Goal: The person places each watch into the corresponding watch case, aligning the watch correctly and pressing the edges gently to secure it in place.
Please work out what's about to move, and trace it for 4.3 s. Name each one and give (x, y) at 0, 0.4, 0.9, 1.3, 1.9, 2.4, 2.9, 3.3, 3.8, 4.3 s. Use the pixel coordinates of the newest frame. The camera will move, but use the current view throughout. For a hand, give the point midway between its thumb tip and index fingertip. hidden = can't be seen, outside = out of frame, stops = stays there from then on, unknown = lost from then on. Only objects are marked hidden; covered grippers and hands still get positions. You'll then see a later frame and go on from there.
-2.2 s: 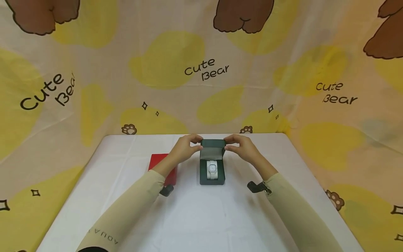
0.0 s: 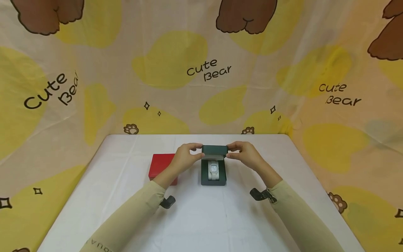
left hand: (201, 150) (202, 151) (201, 153) (201, 155) (201, 159) (201, 162) (201, 166) (201, 168) (201, 172) (201, 175)
right hand: (224, 151) (225, 153) (224, 154) (225, 156) (225, 160) (224, 164) (224, 167) (224, 170) (225, 173) (224, 175)

